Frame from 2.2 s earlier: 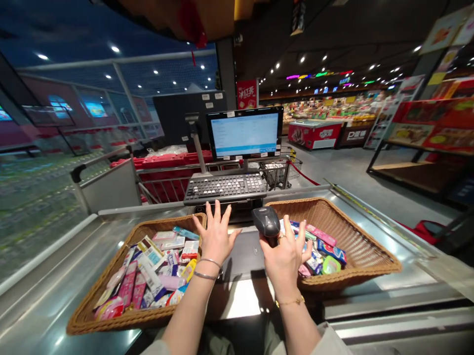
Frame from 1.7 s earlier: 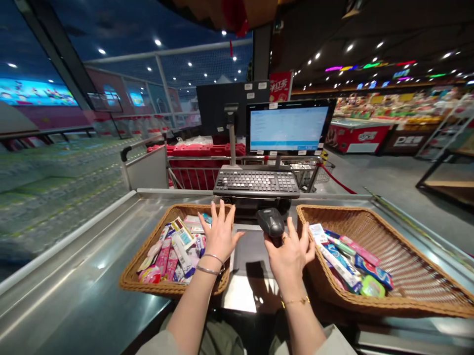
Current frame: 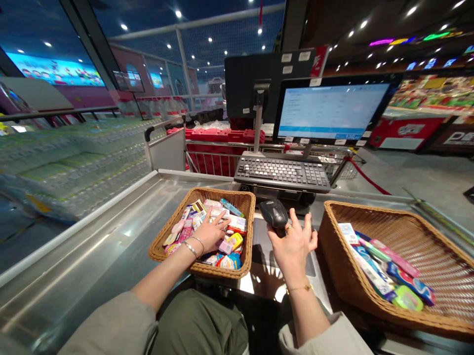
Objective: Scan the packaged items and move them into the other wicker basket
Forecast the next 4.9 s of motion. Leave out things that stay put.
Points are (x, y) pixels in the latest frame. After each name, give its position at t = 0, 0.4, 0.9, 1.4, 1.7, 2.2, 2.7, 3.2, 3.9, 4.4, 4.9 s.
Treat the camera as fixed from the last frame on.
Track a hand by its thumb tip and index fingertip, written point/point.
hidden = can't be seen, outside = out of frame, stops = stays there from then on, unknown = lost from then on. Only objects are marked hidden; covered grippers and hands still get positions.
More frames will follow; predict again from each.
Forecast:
black handheld barcode scanner: (274, 214) (275, 214) (277, 215) (283, 215) (289, 215) (303, 218) (310, 220) (304, 222) (301, 224) (316, 222) (337, 226)
small pale pink candy pack: (226, 246) (226, 235) (232, 225) (241, 211) (252, 209) (269, 208) (277, 205) (275, 202) (274, 202) (274, 202) (288, 205)
left hand: (219, 244)/(223, 241) (219, 234)/(223, 232) (226, 229)/(225, 225) (234, 215)/(235, 211) (246, 213)/(246, 209) (262, 212)/(263, 208) (271, 210)/(272, 205) (271, 207)/(271, 202) (271, 207)/(271, 201) (272, 208)/(272, 202) (287, 210)/(287, 203)
right hand: (273, 228)/(276, 226) (274, 227)/(276, 225) (277, 228)/(280, 226) (283, 228)/(285, 227) (289, 228)/(291, 227) (303, 230)/(306, 229) (312, 236)/(313, 232) (306, 237)/(307, 233) (305, 239)/(303, 232) (320, 237)/(322, 231) (339, 240)/(345, 234)

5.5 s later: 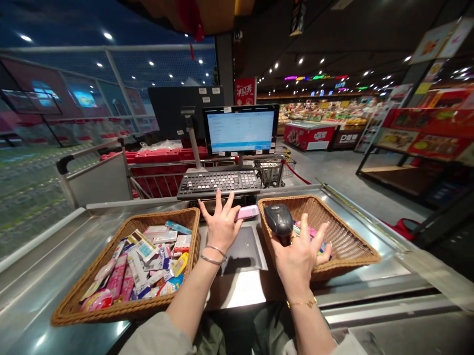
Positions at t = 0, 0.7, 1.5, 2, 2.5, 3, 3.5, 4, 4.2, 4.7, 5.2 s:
black handheld barcode scanner: (278, 221) (307, 222) (325, 223) (311, 220) (276, 217) (236, 222) (213, 227) (207, 228) stops
small pale pink candy pack: (247, 212) (276, 218) (291, 254) stops
blue and white egg-shaped candy: (178, 285) (178, 285) (178, 285) (178, 285) (178, 285) (178, 285) (178, 285) (178, 285) (177, 284) (177, 282) (173, 262)
left hand: (243, 218)/(241, 209) (272, 220)/(273, 212) (284, 227)/(293, 213) (278, 220)/(279, 204) (249, 220)/(248, 204) (218, 234)/(215, 214) (181, 244)/(179, 227) (178, 269)/(176, 251) (182, 283)/(180, 268) (183, 265)/(179, 272) (177, 255)/(176, 254)
right hand: (275, 232)/(283, 229) (304, 234)/(310, 231) (318, 231)/(324, 233) (307, 231)/(313, 229) (273, 230)/(279, 224) (235, 235)/(241, 232) (213, 241)/(217, 239) (206, 241)/(211, 240) stops

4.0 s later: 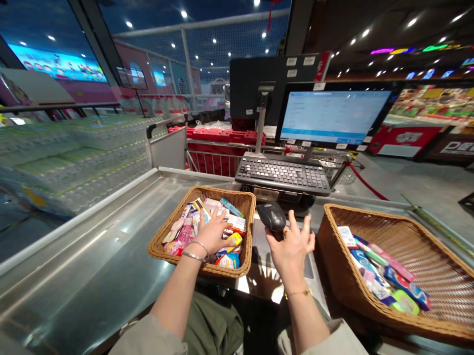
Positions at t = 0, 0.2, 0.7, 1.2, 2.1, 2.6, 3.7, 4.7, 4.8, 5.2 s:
blue and white egg-shaped candy: (233, 259) (233, 259) (233, 256) (228, 236) (231, 236) (235, 238) (233, 242) (232, 242) (232, 237) (227, 231)
left hand: (235, 245)/(232, 227) (239, 259)/(234, 245) (240, 244)/(236, 248) (233, 231)/(231, 230) (225, 237)/(227, 223) (231, 251)/(234, 235) (235, 233)/(234, 231) (238, 252)/(235, 239) (241, 244)/(234, 235) (235, 223)/(228, 220)

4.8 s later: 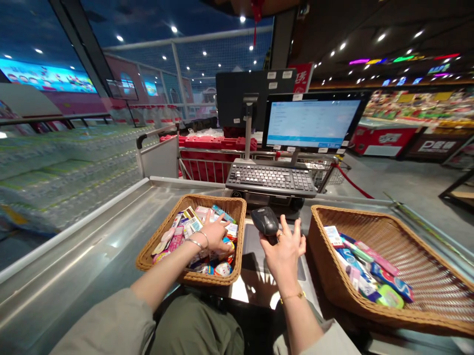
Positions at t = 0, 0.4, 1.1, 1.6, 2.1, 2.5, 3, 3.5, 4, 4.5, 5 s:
black handheld barcode scanner: (265, 222) (267, 222) (267, 222) (267, 222) (267, 221) (262, 222) (262, 223) (269, 222) (278, 223) (284, 225) (284, 226)
blue and white egg-shaped candy: (224, 245) (218, 238) (217, 241) (217, 243) (218, 242) (218, 224) (221, 213) (236, 208) (250, 206) (259, 205) hidden
left hand: (233, 250)/(226, 242) (226, 230)/(220, 227) (216, 248)/(225, 232) (212, 251)/(217, 236) (217, 254)/(218, 239) (218, 233)/(217, 220) (219, 219)/(220, 209) (232, 213)/(235, 203) (246, 212)/(248, 201) (255, 210)/(257, 201) unknown
right hand: (265, 235)/(266, 234) (266, 236)/(268, 234) (266, 236)/(268, 235) (266, 236)/(268, 234) (266, 236)/(268, 234) (263, 236)/(264, 234) (262, 235)/(264, 236) (269, 235)/(271, 235) (278, 237)/(280, 236) (285, 239)/(286, 237) (285, 239)/(286, 237)

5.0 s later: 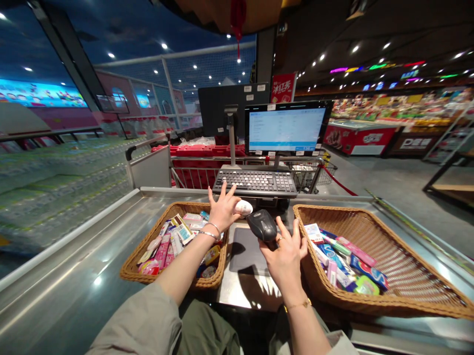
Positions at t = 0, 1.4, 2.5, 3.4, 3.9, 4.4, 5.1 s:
black handheld barcode scanner: (262, 226) (304, 226) (411, 244) (400, 239) (304, 221) (261, 219) (245, 221)
blue and white egg-shaped candy: hidden (266, 205) (326, 223) (351, 264) stops
right hand: (263, 238)/(265, 236) (302, 238)/(307, 235) (390, 246)/(402, 253) (381, 244)/(387, 249) (296, 231)/(305, 227) (257, 231)/(262, 225) (242, 233)/(246, 230)

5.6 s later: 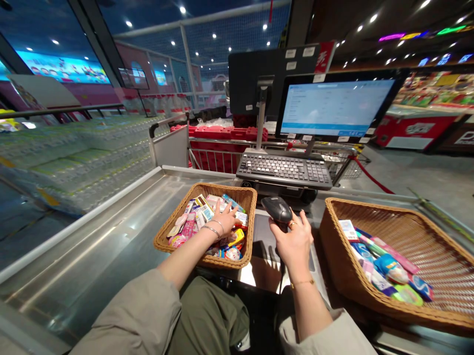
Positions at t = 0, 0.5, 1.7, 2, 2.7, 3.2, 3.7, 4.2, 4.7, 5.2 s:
black handheld barcode scanner: (277, 209) (279, 209) (280, 209) (280, 209) (282, 210) (284, 211) (294, 213) (295, 214) (291, 216) (301, 214)
small yellow candy pack: (236, 237) hidden (229, 230) (231, 232) (237, 209) (252, 198) (273, 193) (277, 192) (276, 191) (281, 191)
left hand: (234, 236)/(242, 225) (244, 240)/(245, 226) (221, 234)/(224, 224) (227, 236)/(224, 228) (231, 210)/(230, 207) (244, 199)/(243, 198) (264, 195)/(262, 194) (268, 194)/(267, 194) (267, 193)/(267, 193) (271, 193)/(272, 192)
right hand: (273, 222)/(277, 218) (275, 221)/(279, 217) (275, 221)/(279, 218) (276, 221)/(280, 218) (278, 221)/(282, 218) (282, 223)/(286, 216) (293, 226)/(295, 221) (295, 228)/(296, 222) (292, 229)/(293, 222) (300, 229)/(303, 224)

